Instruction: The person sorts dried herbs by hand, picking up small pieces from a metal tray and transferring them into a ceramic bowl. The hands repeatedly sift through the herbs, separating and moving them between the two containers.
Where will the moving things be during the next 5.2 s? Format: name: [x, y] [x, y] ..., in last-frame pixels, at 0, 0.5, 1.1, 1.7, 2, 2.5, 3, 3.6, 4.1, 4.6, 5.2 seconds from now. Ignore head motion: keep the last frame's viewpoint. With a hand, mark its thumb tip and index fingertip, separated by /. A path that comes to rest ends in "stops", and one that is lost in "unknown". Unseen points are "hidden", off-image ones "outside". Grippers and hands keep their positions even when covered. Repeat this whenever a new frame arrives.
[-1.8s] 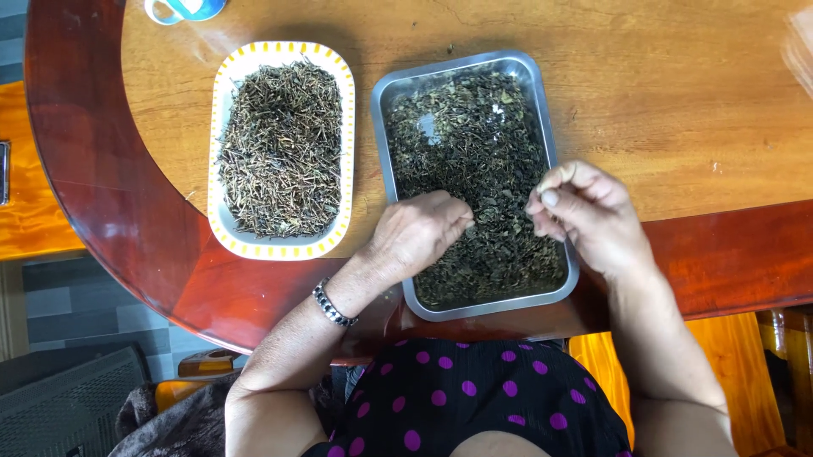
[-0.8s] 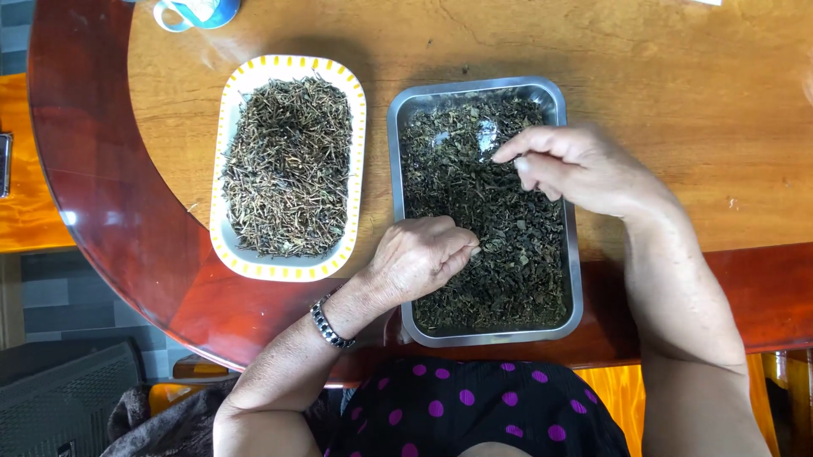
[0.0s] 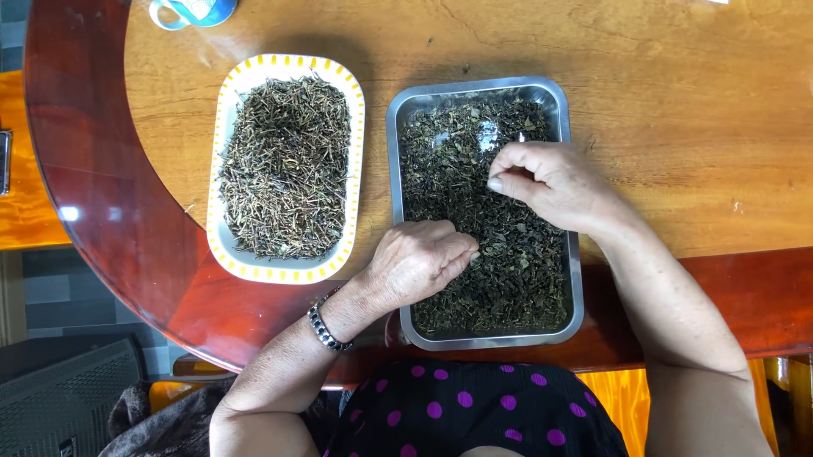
left hand: [469, 248]/[466, 251] [469, 247]/[462, 252] [472, 249]/[468, 252] [454, 208]/[460, 198] [454, 186]/[456, 171] [449, 195]/[459, 179] [446, 200]/[450, 199] [445, 192]/[451, 182] [455, 187]/[463, 176] [476, 185]/[493, 184] [460, 180]/[503, 185]
right hand: [500, 183]/[491, 180] [495, 183]/[486, 183] [509, 161]/[498, 173] [521, 161]/[508, 145] [493, 191]/[485, 186] [495, 178]/[486, 179] [505, 170]/[494, 173] [495, 171]/[490, 177] [504, 155]/[502, 175] [519, 181]/[510, 195] [525, 192]/[517, 193]

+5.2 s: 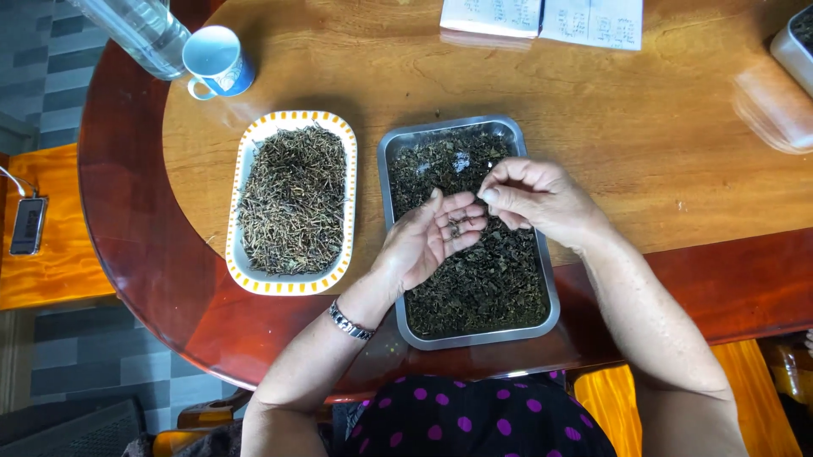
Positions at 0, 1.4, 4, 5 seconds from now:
left hand: [436, 191]/[474, 196] [356, 180]/[383, 169] unknown
right hand: [487, 194]/[482, 197] [539, 192]/[539, 166] [520, 202]/[534, 173] [488, 180]/[467, 190]

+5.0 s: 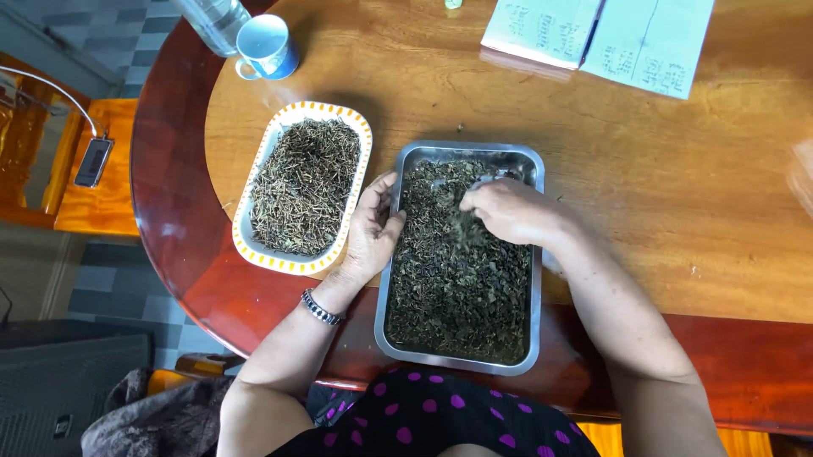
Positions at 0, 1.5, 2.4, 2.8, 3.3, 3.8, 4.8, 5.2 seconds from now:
left hand: [404, 212]/[396, 174] [408, 213]/[406, 179] [448, 243]/[449, 235] [452, 240]/[448, 238] [442, 204]/[443, 204] [474, 274]/[475, 230] [456, 228]/[463, 222] [456, 229]/[464, 225]
right hand: [487, 203]/[467, 209] [558, 168]/[547, 175] [593, 170]/[579, 179] [590, 165]/[576, 176] [588, 163]/[576, 174] [582, 165]/[575, 180] [482, 254]/[481, 252] [496, 230]/[490, 231]

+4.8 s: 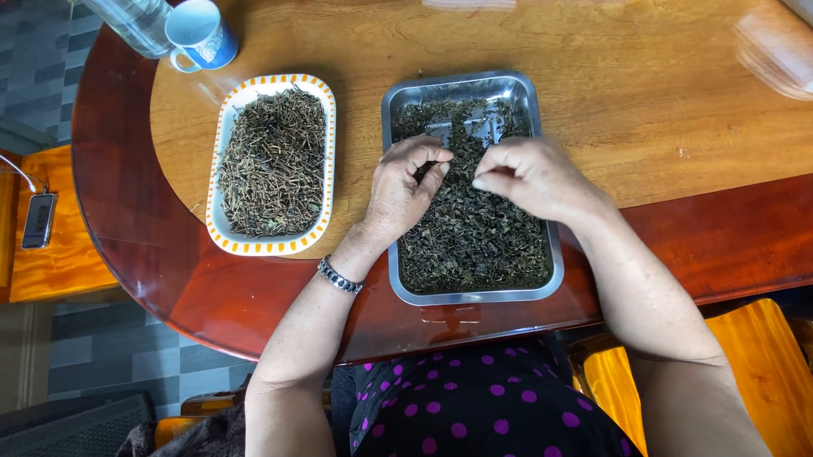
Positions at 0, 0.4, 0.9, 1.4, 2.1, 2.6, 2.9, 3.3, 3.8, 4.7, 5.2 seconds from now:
left hand: [446, 163]/[452, 154] [447, 165]/[454, 157] [448, 166]/[455, 158] [456, 184]/[459, 156] [453, 166]/[459, 160] [459, 171]/[464, 165] [469, 179]/[468, 167] [427, 158]/[432, 143] [402, 160]/[417, 119] [402, 164]/[408, 114] [401, 165]/[406, 114]
right hand: [480, 180]/[478, 179] [488, 152]/[482, 156] [491, 147]/[483, 148] [522, 137]/[508, 140] [500, 155]/[494, 156] [490, 152]/[493, 166] [480, 160]/[482, 176] [514, 124]/[513, 120] [536, 123]/[523, 111] [445, 130]/[444, 137] [450, 138]/[451, 130]

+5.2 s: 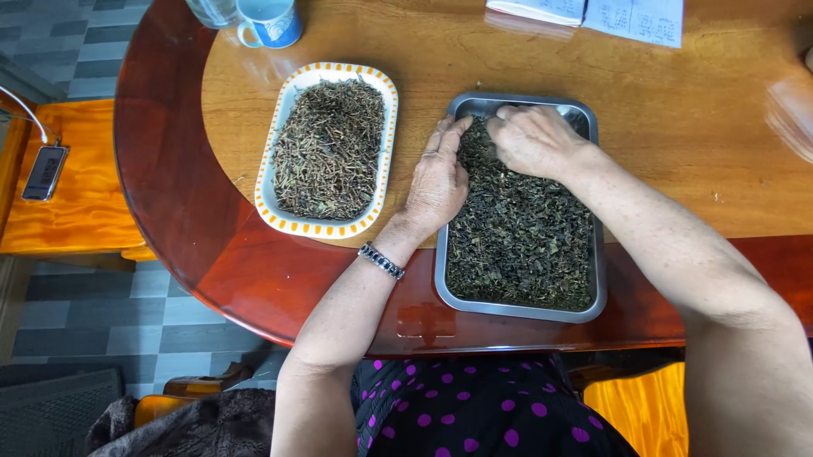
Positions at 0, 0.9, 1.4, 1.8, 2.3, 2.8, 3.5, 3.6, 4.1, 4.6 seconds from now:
left hand: [457, 166]/[473, 118] [455, 169]/[468, 119] [473, 173]/[491, 152] [503, 228]/[509, 160] [532, 228]/[544, 177] [570, 195]/[586, 161] [484, 140]/[490, 104] [486, 142]/[493, 114] [536, 201]/[543, 199] [519, 136]/[523, 125]
right hand: [504, 148]/[506, 140] [426, 102]/[415, 72] [588, 136]/[613, 109] [595, 137]/[612, 118] [587, 140]/[603, 121] [598, 134]/[609, 121] [552, 171]/[574, 127] [558, 154]/[573, 118] [579, 138]/[589, 118] [583, 139]/[592, 122]

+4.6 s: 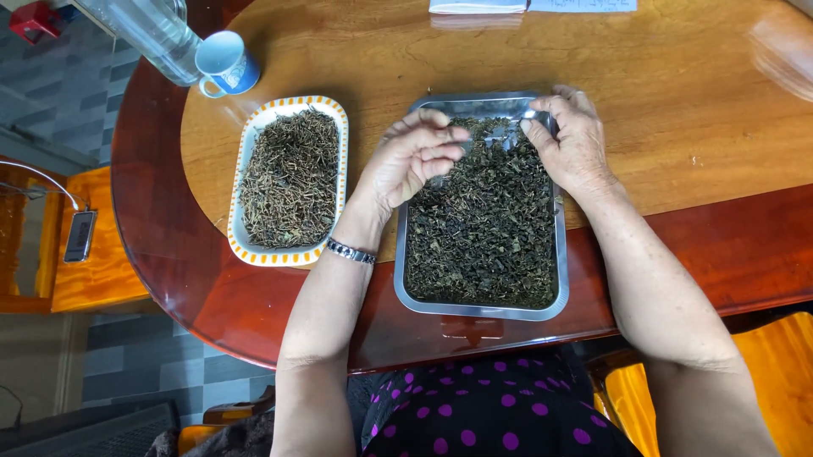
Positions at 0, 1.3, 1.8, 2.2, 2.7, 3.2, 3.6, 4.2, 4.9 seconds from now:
left hand: [445, 137]/[447, 125] [469, 180]/[475, 174] [464, 175]/[471, 175] [465, 155]/[470, 151] [461, 148]/[464, 141] [465, 193]/[461, 188] [467, 181]/[468, 182] [455, 142]/[458, 148] [496, 160]/[491, 140]
right hand: [527, 124]/[532, 106] [495, 160]/[493, 149] [481, 181]/[480, 172] [471, 200]/[475, 180] [488, 165]/[491, 160] [492, 152]/[488, 150] [488, 159]/[488, 155] [479, 180]/[478, 179] [499, 149]/[496, 147]

